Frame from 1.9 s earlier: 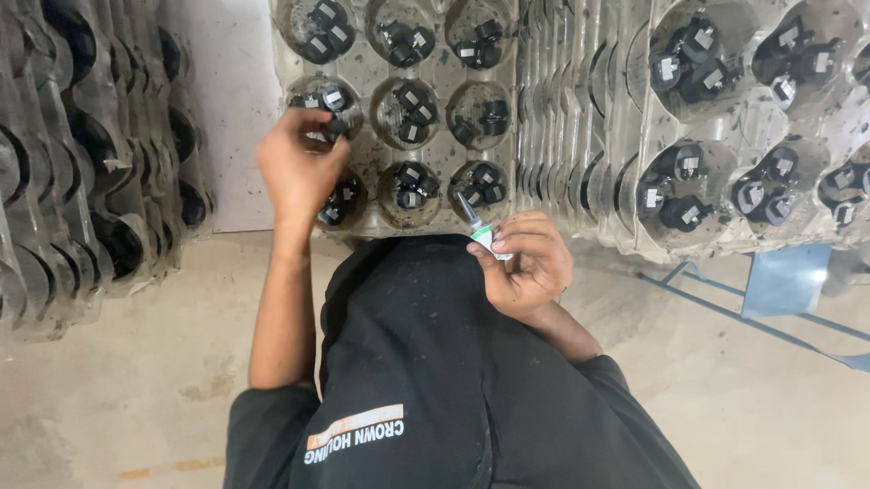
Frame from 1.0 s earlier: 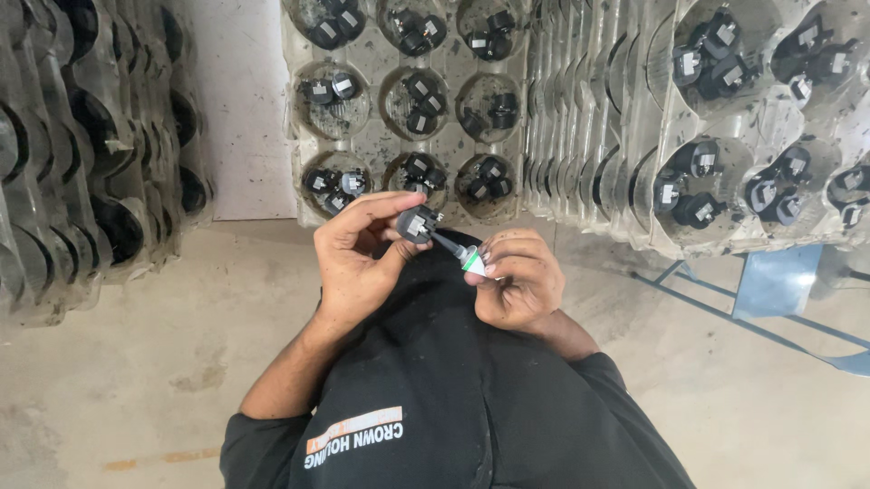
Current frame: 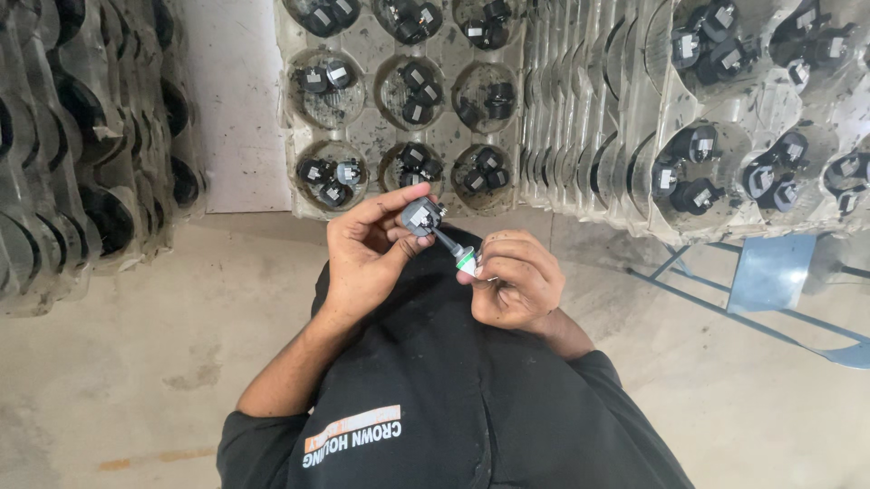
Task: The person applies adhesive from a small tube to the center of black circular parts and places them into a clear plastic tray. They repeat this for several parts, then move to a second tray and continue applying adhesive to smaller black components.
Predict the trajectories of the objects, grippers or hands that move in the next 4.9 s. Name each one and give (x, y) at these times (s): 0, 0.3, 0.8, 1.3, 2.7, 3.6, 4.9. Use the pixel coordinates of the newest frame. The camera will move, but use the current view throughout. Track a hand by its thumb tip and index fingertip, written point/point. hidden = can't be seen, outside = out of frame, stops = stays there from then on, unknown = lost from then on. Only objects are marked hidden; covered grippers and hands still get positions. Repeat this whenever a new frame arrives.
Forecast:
small adhesive tube with nozzle: (466, 258) (477, 255) (474, 256) (471, 259) (479, 239) (461, 226) (436, 256)
black round part with white label: (420, 216) (429, 227) (432, 235) (431, 237) (342, 100) stops
black round part with white label: (314, 79) (314, 79) (314, 79) (314, 79) (310, 79) (335, 171) (373, 209)
left hand: (426, 234)/(422, 187) (429, 243)/(429, 198) (425, 251)/(441, 216) (416, 245)/(446, 223) (314, 103)/(309, 71) (360, 181)/(328, 135) (380, 230)/(388, 182)
right hand: (465, 255)/(485, 266) (462, 263)/(497, 265) (475, 254)/(498, 262) (473, 257)/(495, 263) (468, 243)/(497, 246) (447, 232)/(462, 208) (424, 244)/(432, 239)

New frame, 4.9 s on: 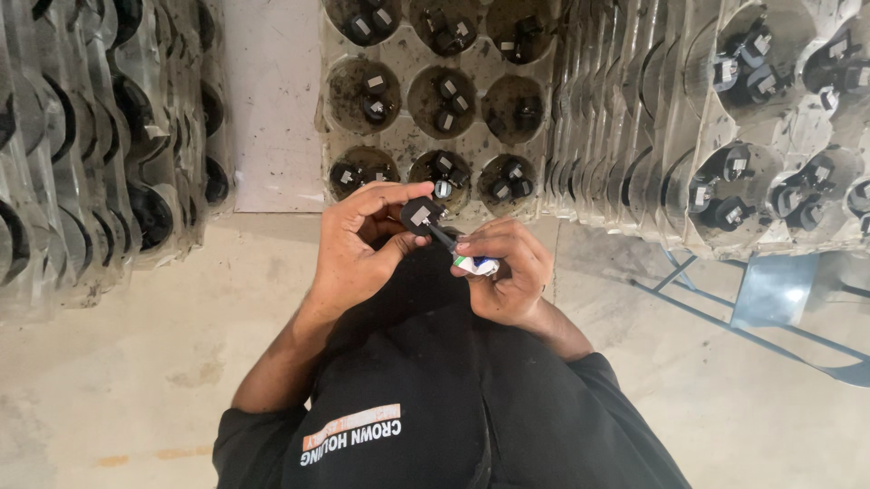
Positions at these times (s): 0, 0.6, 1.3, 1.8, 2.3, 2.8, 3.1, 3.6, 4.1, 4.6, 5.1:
small adhesive tube with nozzle: (470, 262) (465, 263) (474, 262) (471, 263) (480, 248) (502, 251) (517, 230) (531, 230) (513, 241) (441, 270) (411, 277)
black round part with white label: (420, 215) (415, 212) (428, 231) (429, 234) (380, 149) (347, 101) (343, 98) (347, 95) stops
black round part with white label: (375, 83) (375, 83) (375, 83) (375, 83) (375, 83) (375, 83) (375, 83) (372, 111) (368, 144) (385, 222) (367, 237)
left hand: (415, 236)/(428, 189) (419, 235)/(424, 186) (418, 248)/(432, 212) (411, 242)/(435, 223) (385, 160)/(379, 124) (348, 117)/(335, 86) (343, 114)/(326, 85) (375, 82)/(368, 66) (381, 162)/(366, 116) (386, 240)/(387, 196) (361, 258)/(370, 209)
right hand: (457, 251)/(468, 246) (451, 252)/(465, 248) (456, 252)/(475, 245) (456, 256)/(473, 252) (466, 252)/(487, 239) (496, 252)/(518, 250) (518, 237)/(541, 230) (525, 234)/(548, 235) (509, 241)/(529, 243) (440, 264)/(460, 273) (418, 268)/(429, 282)

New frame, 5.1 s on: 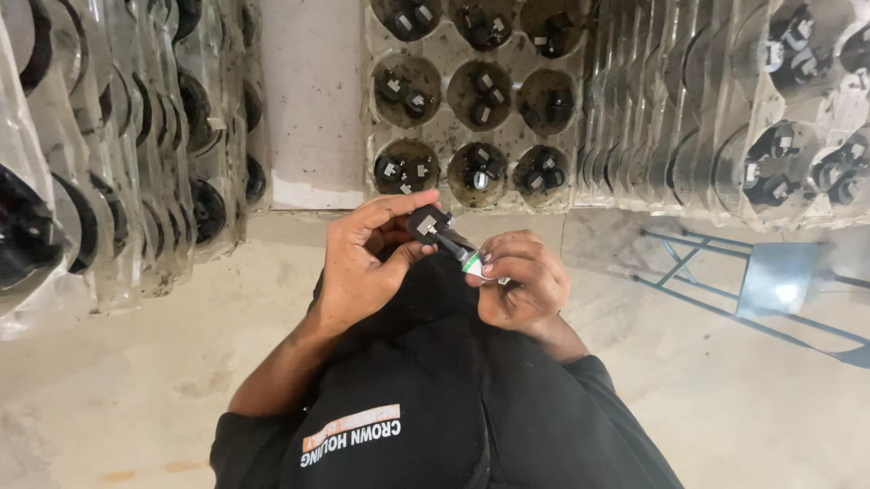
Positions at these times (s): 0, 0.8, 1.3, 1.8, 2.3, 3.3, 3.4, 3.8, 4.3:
small adhesive tube with nozzle: (473, 262) (451, 269) (460, 261) (468, 244) (452, 270) (518, 250) (516, 251) (539, 244) (576, 218)
black round part with white label: (427, 224) (407, 224) (405, 230) (398, 234) (412, 254) (380, 125) (387, 106) (414, 77) (411, 71)
left hand: (419, 246)/(433, 196) (410, 246)/(413, 197) (408, 247)/(409, 202) (396, 247)/(403, 210) (401, 266)/(417, 235) (390, 141)/(375, 108) (398, 121)/(378, 95) (421, 86)/(394, 77) (410, 83)/(390, 67)
right hand: (477, 254)/(494, 266) (455, 262)/(468, 274) (454, 255)/(479, 258) (458, 250)/(484, 237) (445, 265)/(470, 272) (509, 251)/(536, 255) (509, 252)/(535, 255) (532, 243)/(558, 246) (567, 220)/(594, 217)

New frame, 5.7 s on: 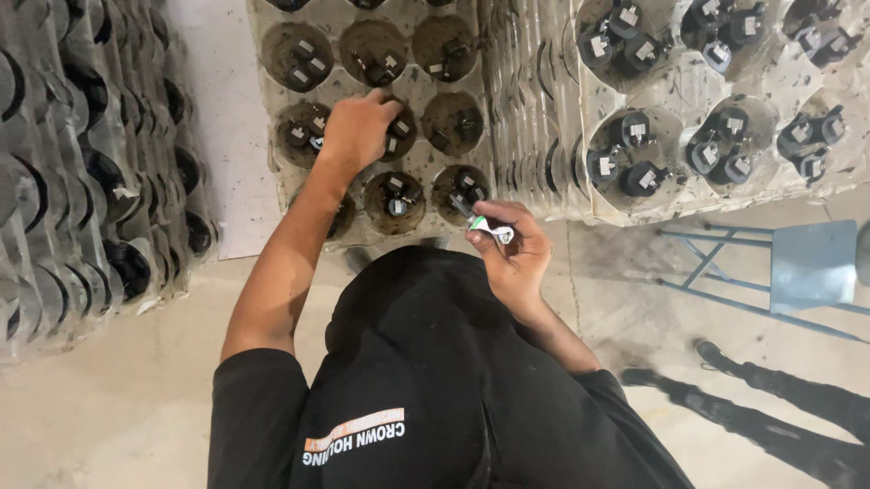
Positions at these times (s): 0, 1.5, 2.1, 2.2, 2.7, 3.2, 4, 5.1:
small adhesive tube with nozzle: (487, 227) (459, 281) (454, 281) (454, 281) (467, 281) (463, 280) (484, 263) (491, 257)
black round part with white label: (386, 111) (409, 236) (404, 230) (406, 232) (418, 251) (414, 247) (367, 138) (376, 111)
left hand: (379, 126)/(390, 112) (405, 257)/(414, 214) (413, 253)/(411, 208) (417, 254)/(415, 210) (413, 268)/(425, 231) (401, 264)/(424, 237) (372, 154)/(361, 121) (398, 149)/(379, 140)
right hand: (471, 231)/(482, 208) (445, 273)/(450, 267) (441, 273)/(447, 270) (442, 272)/(450, 268) (447, 271)/(462, 266) (446, 273)/(456, 267) (466, 262)/(484, 248) (474, 255)/(490, 241)

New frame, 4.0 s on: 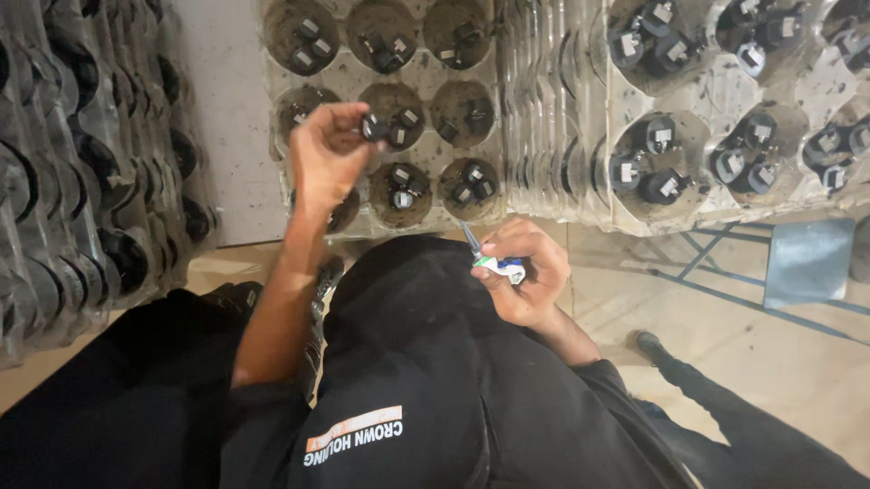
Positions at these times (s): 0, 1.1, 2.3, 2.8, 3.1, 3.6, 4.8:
black round part with white label: (374, 128) (383, 101) stops
black round part with white label: (398, 136) (392, 131) (433, 215) (432, 212) (431, 212) (446, 229) (394, 145)
left hand: (378, 144)/(367, 109) (404, 138)/(385, 128) (424, 237)/(439, 190) (429, 236)/(440, 188) (431, 237)/(438, 189) (440, 249)/(451, 209) (404, 167)/(388, 136)
right hand: (475, 263)/(495, 250) (484, 256)/(501, 243) (469, 258)/(473, 253) (476, 257)/(472, 253) (475, 259)/(472, 256) (479, 254)/(489, 251) (485, 247)/(495, 238)

